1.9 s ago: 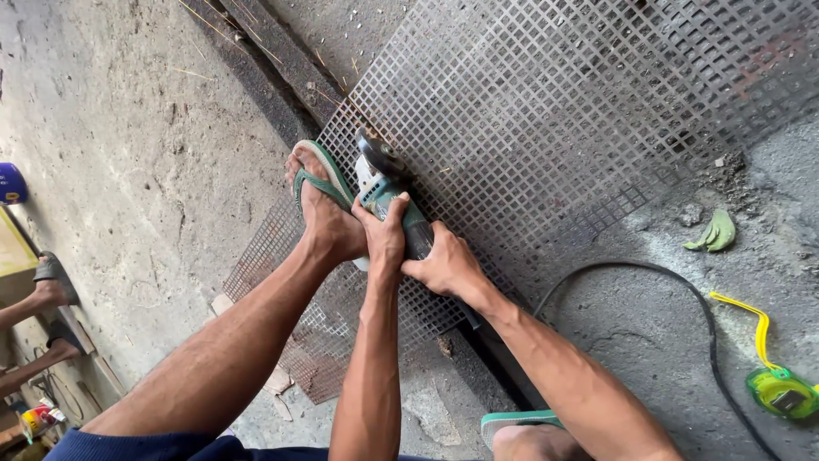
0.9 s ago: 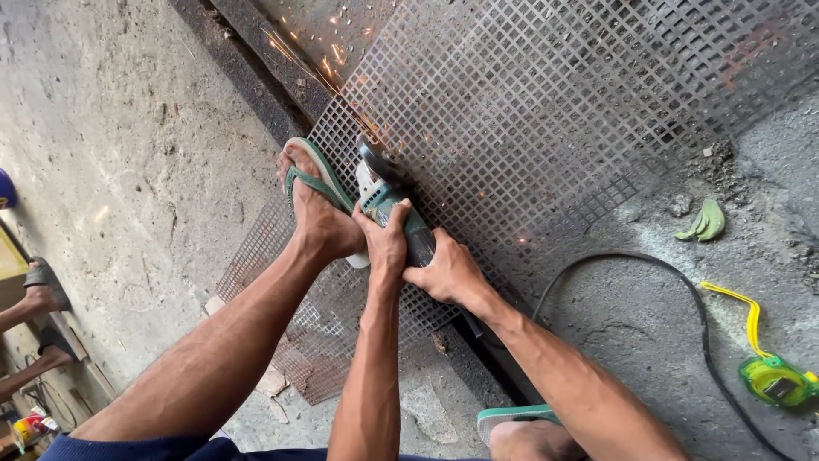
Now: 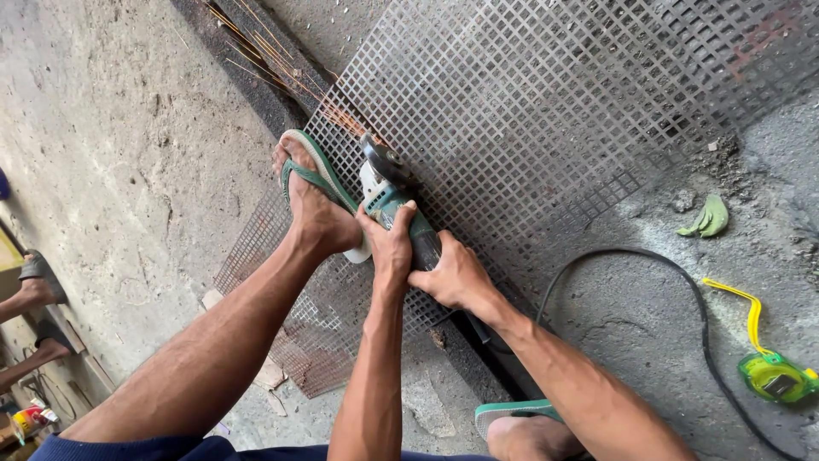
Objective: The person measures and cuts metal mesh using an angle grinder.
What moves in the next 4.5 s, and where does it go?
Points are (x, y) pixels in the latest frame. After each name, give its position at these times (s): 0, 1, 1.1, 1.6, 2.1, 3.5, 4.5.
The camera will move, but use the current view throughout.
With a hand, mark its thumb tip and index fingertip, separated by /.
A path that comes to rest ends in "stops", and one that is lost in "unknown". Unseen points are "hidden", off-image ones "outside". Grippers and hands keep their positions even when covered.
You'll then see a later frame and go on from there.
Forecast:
teal angle grinder: (394, 205) (399, 212) (399, 212) (403, 215) (406, 221) (416, 232) (428, 237)
left hand: (422, 203)/(371, 201) (426, 211)/(376, 207) (426, 210)/(377, 205) (433, 213)/(382, 210) (432, 217)/(382, 213) (442, 229)/(394, 225) (458, 236)/(406, 230)
right hand: (411, 280)/(429, 259) (416, 288)/(436, 267) (418, 288)/(438, 267) (423, 292)/(442, 271) (426, 297)/(444, 275) (438, 312)/(455, 285) (447, 319)/(464, 293)

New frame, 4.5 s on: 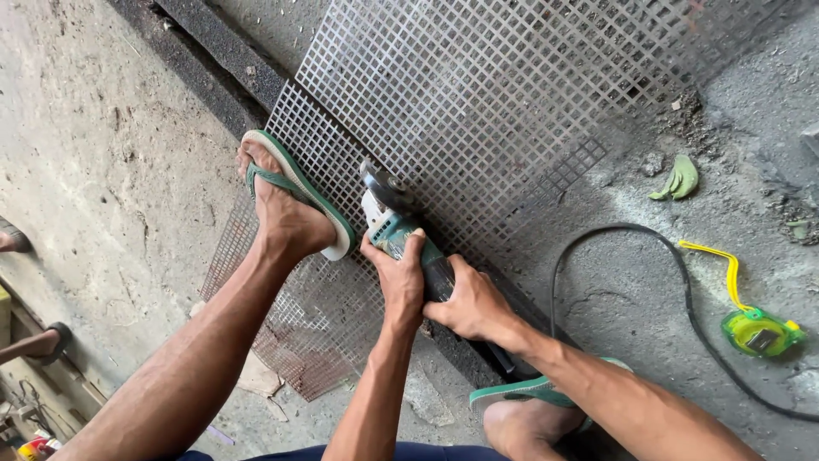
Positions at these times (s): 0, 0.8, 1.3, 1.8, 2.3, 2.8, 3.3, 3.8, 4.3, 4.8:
teal angle grinder: (398, 230) (403, 237) (407, 241) (405, 241) (413, 248) (414, 248) (420, 257) (425, 260) (424, 253) (432, 264)
left hand: (426, 226)/(377, 226) (430, 234)/(380, 232) (434, 239)/(383, 235) (434, 239)/(383, 237) (438, 244)/(387, 241) (443, 249)/(391, 244) (447, 257)/(394, 251) (454, 261)/(400, 253) (450, 254)/(397, 249) (462, 265)/(406, 258)
right hand: (425, 310)/(442, 282) (429, 321)/(446, 291) (433, 324)/(449, 293) (433, 326)/(451, 293) (437, 332)/(456, 298) (439, 332)/(457, 303) (444, 341)/(460, 308) (450, 345)/(467, 310) (449, 337)/(466, 304) (459, 348)/(474, 313)

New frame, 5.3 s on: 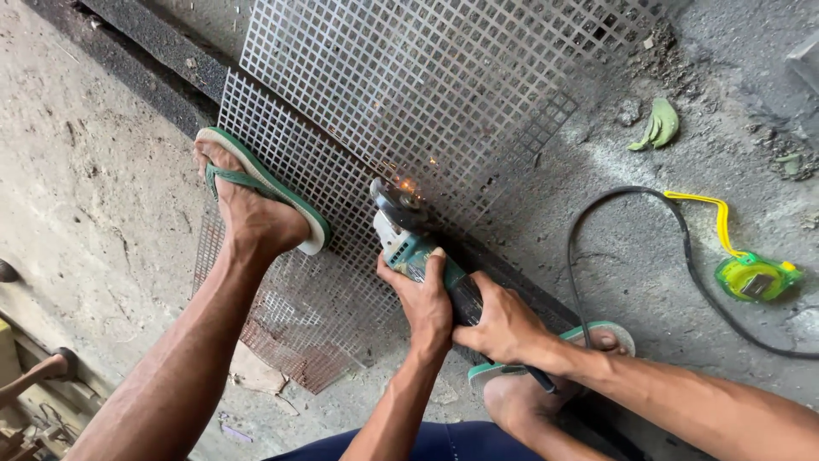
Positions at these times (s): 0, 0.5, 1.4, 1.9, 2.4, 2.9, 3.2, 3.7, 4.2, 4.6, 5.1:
teal angle grinder: (415, 250) (419, 252) (424, 253) (428, 259) (431, 263) (436, 265) (439, 268) stops
left hand: (442, 248)/(388, 246) (446, 248)/(390, 246) (449, 251)/(394, 251) (456, 255)/(400, 255) (461, 258)/(404, 256) (466, 264)/(408, 259) (469, 267)/(411, 261) stops
right hand: (448, 332)/(463, 297) (451, 334)/(466, 297) (460, 337)/(472, 301) (468, 340)/(481, 307) (473, 346)/(482, 310) (476, 349)/(486, 312) (480, 354)/(488, 316) (479, 355)/(487, 319) (476, 353)/(485, 315) (479, 359)/(490, 321) (478, 357)/(491, 320)

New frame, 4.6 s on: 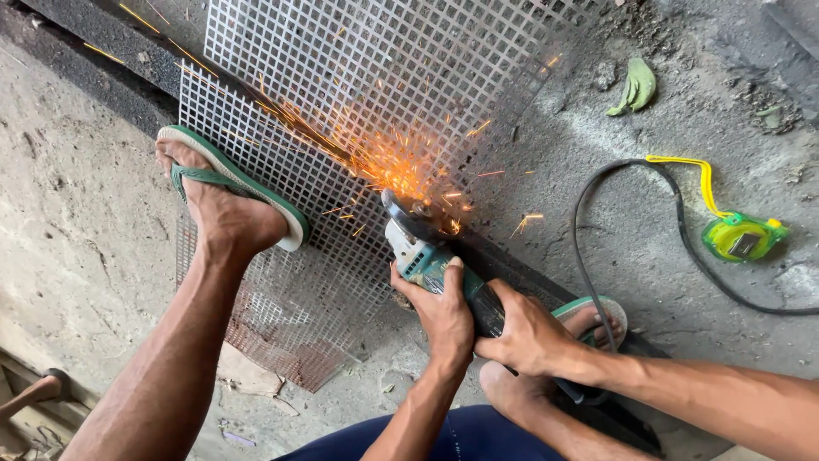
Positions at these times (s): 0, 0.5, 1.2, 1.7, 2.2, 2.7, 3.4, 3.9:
teal angle grinder: (427, 261) (428, 260) (419, 257) (423, 258) (434, 269) (437, 269) (454, 221) (738, 134)
left hand: (459, 257)/(399, 257) (458, 256)/(398, 257) (449, 251)/(391, 253) (455, 255)/(394, 256) (459, 275)/(404, 265) (462, 275)/(407, 266) (494, 218)/(425, 214) (745, 251)/(633, 150)
right hand: (472, 345)/(481, 306) (471, 343)/(482, 305) (466, 339)/(477, 299) (469, 341)/(479, 304) (494, 355)/(493, 319) (496, 356)/(497, 318) (513, 313)/(519, 266) (765, 259)/(775, 187)

